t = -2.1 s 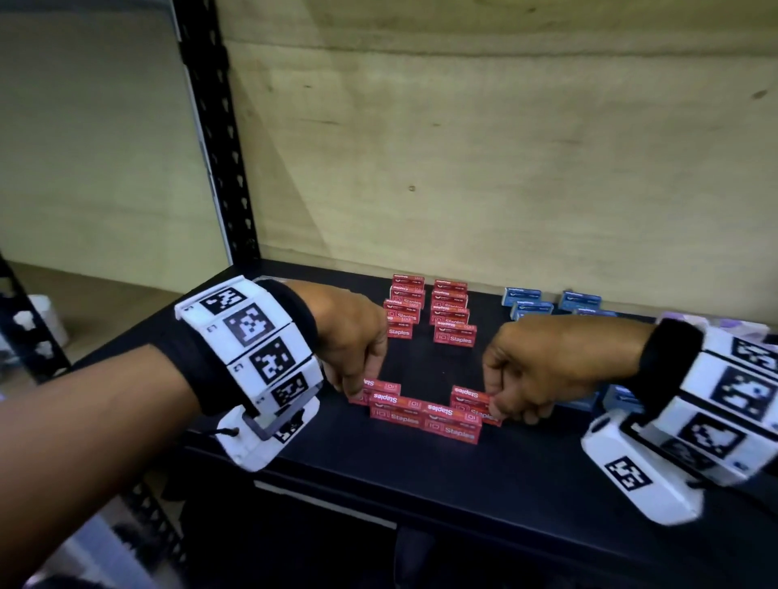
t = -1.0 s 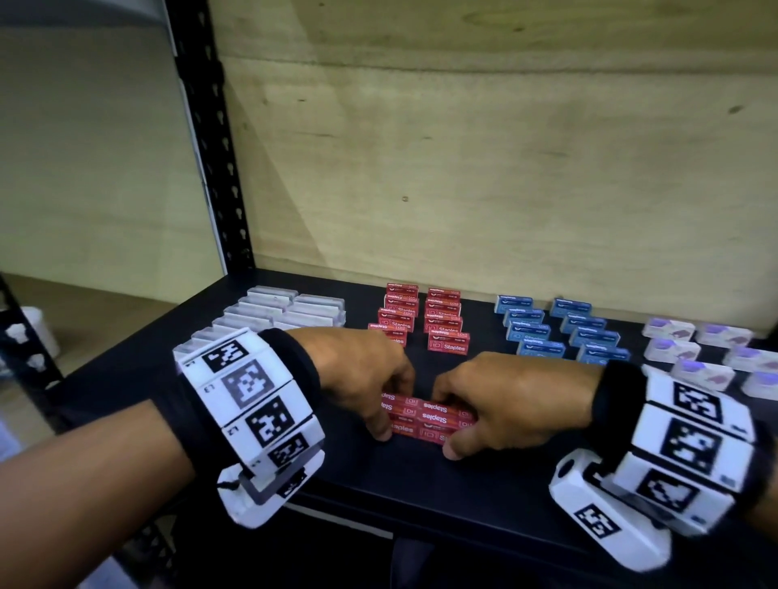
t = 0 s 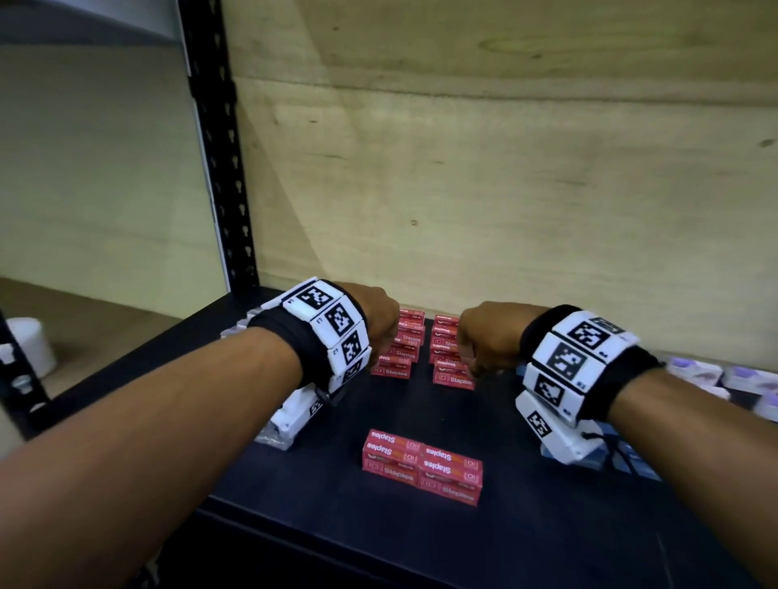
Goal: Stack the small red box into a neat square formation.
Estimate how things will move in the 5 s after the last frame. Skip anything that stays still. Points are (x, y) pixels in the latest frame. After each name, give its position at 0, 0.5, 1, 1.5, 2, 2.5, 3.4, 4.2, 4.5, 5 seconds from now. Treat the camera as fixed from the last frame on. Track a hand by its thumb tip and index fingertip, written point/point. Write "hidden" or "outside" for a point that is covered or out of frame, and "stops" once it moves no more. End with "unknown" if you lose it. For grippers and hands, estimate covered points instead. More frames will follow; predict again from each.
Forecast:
small red staples box: (391, 367) (383, 388) (373, 432) (401, 432) stops
small red staples box: (453, 375) (463, 418) (475, 455) (455, 447) stops
small red staples box: (402, 350) (402, 350) (402, 350) (402, 350) (402, 350) (401, 349) (386, 413) (405, 423) stops
small red staples box: (445, 355) (445, 355) (445, 355) (445, 355) (445, 355) (449, 356) (473, 428) (456, 436) stops
left hand: (372, 360)/(379, 351) (364, 368)/(371, 374) (359, 425)/(369, 422) (398, 424)/(398, 428) (396, 362)/(396, 352) (383, 338)/(386, 328) (372, 406)/(376, 400) (395, 411)/(398, 417) (397, 411)/(399, 414) (392, 310)/(393, 309)
right hand: (472, 370)/(471, 362) (482, 414)/(484, 417) (492, 455)/(495, 462) (455, 439)/(467, 455) (471, 372)/(480, 362) (459, 351)/(461, 339) (484, 422)/(487, 422) (468, 428)/(471, 445) (461, 430)/(470, 442) (475, 334)/(478, 323)

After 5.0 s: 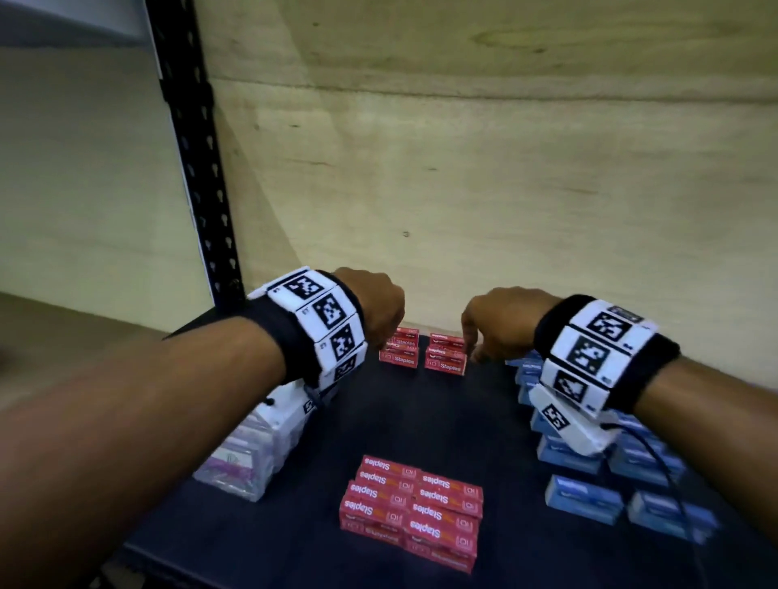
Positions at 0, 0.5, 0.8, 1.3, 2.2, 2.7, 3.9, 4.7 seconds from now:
small red staples box: (399, 355) (405, 355) (401, 366) (381, 435) (393, 455) stops
small red staples box: (445, 362) (445, 361) (453, 370) (463, 444) (457, 474) stops
small red staples box: (406, 336) (406, 336) (406, 336) (406, 336) (406, 336) (406, 336) (403, 339) (380, 433)
small red staples box: (446, 342) (446, 342) (446, 342) (446, 342) (446, 342) (446, 342) (449, 345) (470, 452)
left hand: (381, 332)/(383, 329) (392, 334)/(402, 328) (391, 349)/(395, 344) (375, 416)/(382, 409) (381, 445)/(388, 450) (404, 403)/(396, 400) (395, 325)/(404, 318) (365, 430)/(372, 424)
right hand: (473, 358)/(476, 344) (463, 353)/(459, 350) (470, 363)/(469, 362) (486, 429)/(485, 439) (468, 462)/(473, 481) (460, 413)/(468, 424) (462, 341)/(465, 335) (485, 450)/(489, 444)

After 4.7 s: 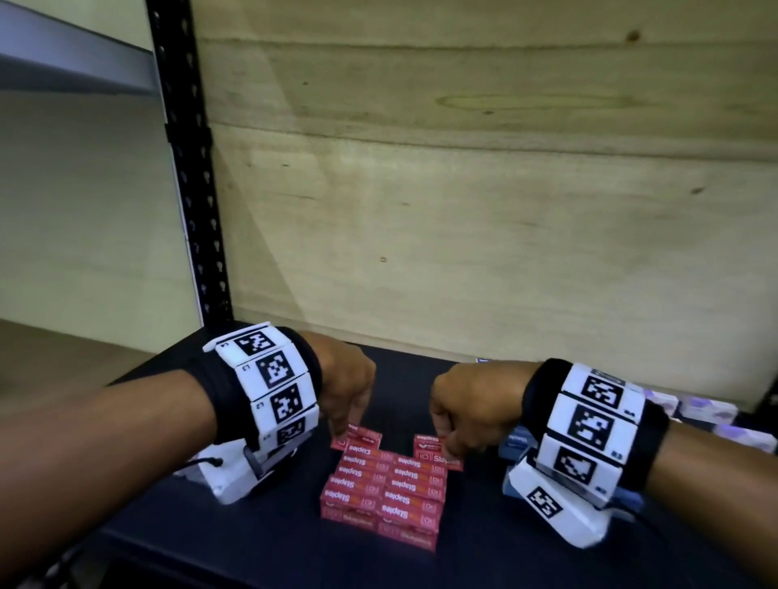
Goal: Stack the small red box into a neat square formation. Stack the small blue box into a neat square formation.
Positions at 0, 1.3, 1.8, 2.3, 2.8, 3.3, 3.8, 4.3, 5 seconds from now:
small red staples box: (349, 509) (349, 509) (354, 513) (340, 500) (322, 499) stops
small red staples box: (407, 526) (407, 526) (403, 525) (382, 511) stops
small red staples box: (354, 485) (354, 485) (356, 490) (342, 479) (328, 475) stops
small red staples box: (411, 500) (411, 500) (410, 503) (390, 490) (382, 489) stops
small red staples box: (360, 474) (360, 474) (359, 478) (346, 467) (333, 465) stops
small red staples box: (415, 488) (415, 488) (414, 490) (394, 478) stops
small red staples box: (366, 463) (366, 463) (364, 467) (350, 456) (337, 454) stops
small red staples box: (418, 477) (418, 477) (417, 478) (397, 467) stops
small red staples box: (371, 453) (371, 453) (368, 457) (353, 447) (352, 449) stops
small red staples box: (421, 465) (421, 465) (417, 466) (397, 456) stops
small red staples box: (357, 438) (371, 446) (371, 448) (357, 439) (356, 441) stops
small red staples box: (436, 451) (421, 457) (415, 456) (397, 447) stops
small blue staples box: hidden hidden hidden hidden hidden (536, 487) (560, 557) (572, 575) (571, 580)
small blue staples box: hidden hidden hidden hidden hidden (607, 502) (640, 582) outside outside
left hand: (343, 434)/(350, 430) (362, 498)/(379, 433) (342, 539)/(362, 467) (323, 522)/(349, 457) (391, 508)/(400, 410) (531, 499)/(524, 460) (563, 565)/(554, 549) outside/(567, 577) (560, 588)/(562, 568)
right hand: (449, 448)/(454, 445) (422, 523)/(421, 452) (412, 570)/(427, 474) (383, 550)/(406, 463) (477, 535)/(460, 441) (622, 517)/(633, 502) (651, 583)/(650, 576) outside outside

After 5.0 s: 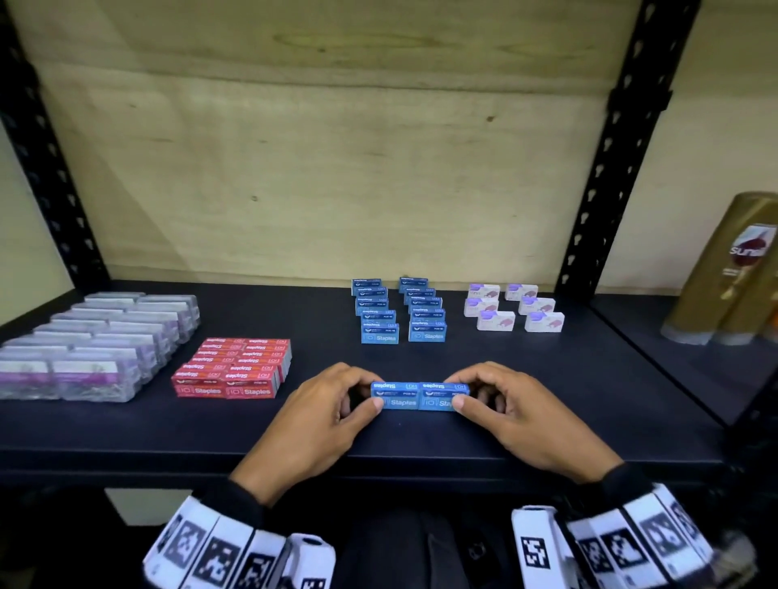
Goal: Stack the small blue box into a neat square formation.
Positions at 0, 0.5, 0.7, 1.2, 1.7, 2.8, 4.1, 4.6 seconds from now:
small blue staples box: (379, 334) (379, 334) (379, 334) (381, 333) (371, 347) (388, 380) stops
small blue staples box: (427, 332) (427, 332) (427, 332) (427, 332) (437, 354) (454, 384) (442, 383) (442, 383)
small blue staples box: (378, 318) (378, 318) (378, 318) (378, 318) (378, 318) (378, 318) (379, 321) (374, 341)
small blue staples box: (427, 316) (427, 316) (427, 316) (427, 316) (427, 316) (427, 316) (428, 319) (440, 344)
left hand: (383, 398)/(387, 388) (388, 370)/(384, 362) (391, 332)/(380, 323) (377, 332)/(377, 313) (371, 339)/(367, 333) (399, 407)/(397, 379) (376, 315)/(370, 305) (373, 332)/(370, 324)
right hand: (455, 402)/(446, 394) (466, 379)/(453, 364) (459, 347)/(454, 340) (438, 332)/(436, 321) (446, 355)/(454, 351) (442, 409)/(441, 389) (438, 322)/(443, 310) (449, 345)/(455, 342)

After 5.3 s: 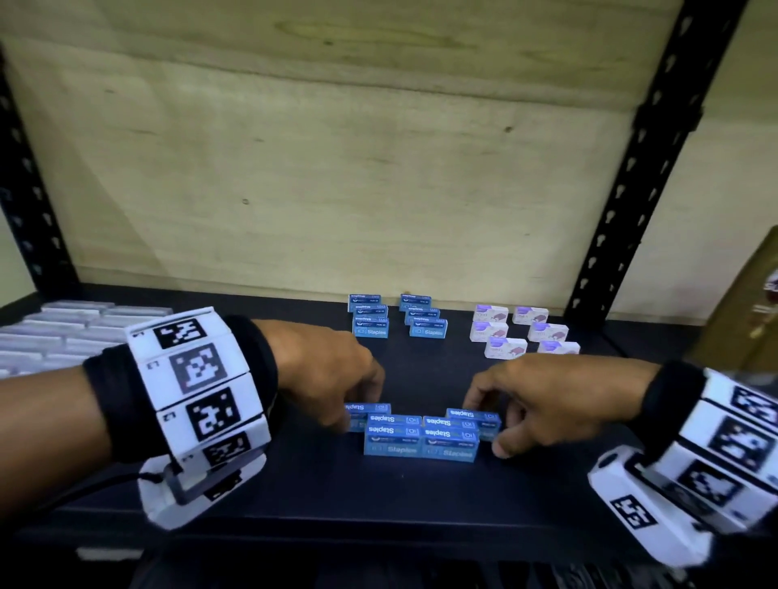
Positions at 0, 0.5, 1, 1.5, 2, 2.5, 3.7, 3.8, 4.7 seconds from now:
small blue staples box: (366, 414) (398, 412) stops
small blue staples box: (474, 420) (453, 415) stops
small blue staples box: (371, 328) (371, 328) (371, 328) (371, 328) (371, 324) (373, 340) (383, 398) (389, 400) (404, 400)
small blue staples box: (428, 328) (428, 328) (428, 328) (428, 328) (428, 325) (427, 342) (462, 405) (455, 405) (448, 405)
left hand: (354, 430)/(374, 406) (403, 461)/(405, 413) (407, 470)/(410, 414) (373, 348)/(374, 314) (363, 325)/(358, 310) (373, 336)/(368, 328) (377, 475)/(387, 408) (389, 473)/(387, 408) (394, 469)/(411, 406)
right hand: (482, 447)/(464, 414) (444, 462)/(433, 415) (431, 463)/(429, 417) (430, 339)/(434, 331) (440, 327)/(437, 313) (439, 341)/(441, 334) (456, 468)/(439, 406) (446, 466)/(434, 407) (439, 465)/(421, 405)

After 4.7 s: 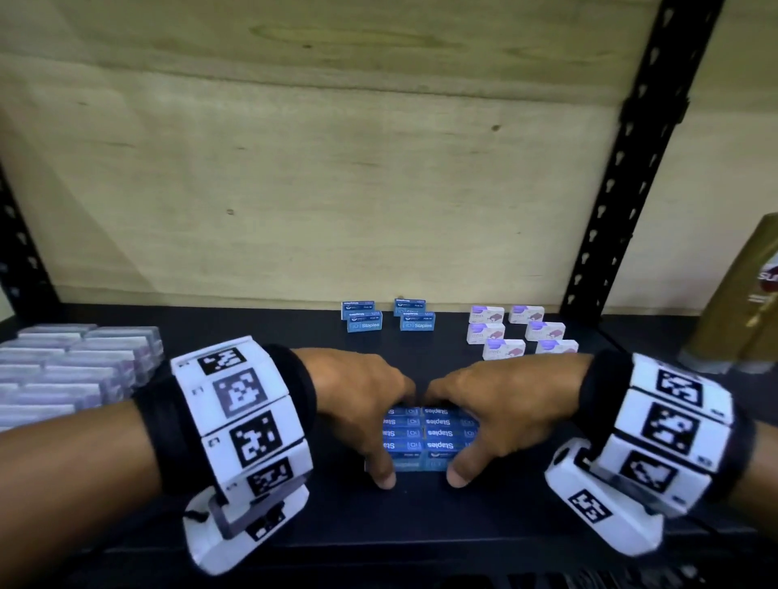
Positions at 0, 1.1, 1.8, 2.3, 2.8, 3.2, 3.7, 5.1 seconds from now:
small blue staples box: (402, 455) (387, 444) stops
small blue staples box: (402, 434) (389, 423) stops
small blue staples box: (365, 321) (365, 318) (371, 325) (369, 327) (358, 384) (370, 405) (395, 402) (372, 387)
small blue staples box: (417, 322) (416, 322) (408, 327) (412, 329) (453, 384) (467, 407) (446, 404) (416, 387)
left hand: (397, 485)/(411, 416) (368, 320)/(356, 308) (371, 321)/(364, 314) (369, 325)/(363, 318) (359, 379)/(355, 371) (369, 401)/(371, 398) (392, 397)/(393, 399) (385, 410)/(365, 376)
right hand: (444, 478)/(421, 414) (432, 319)/(428, 310) (420, 324)/(420, 317) (421, 324)/(425, 316) (467, 379)/(462, 373) (479, 399)/(473, 404) (453, 395)/(451, 404) (429, 433)/(414, 371)

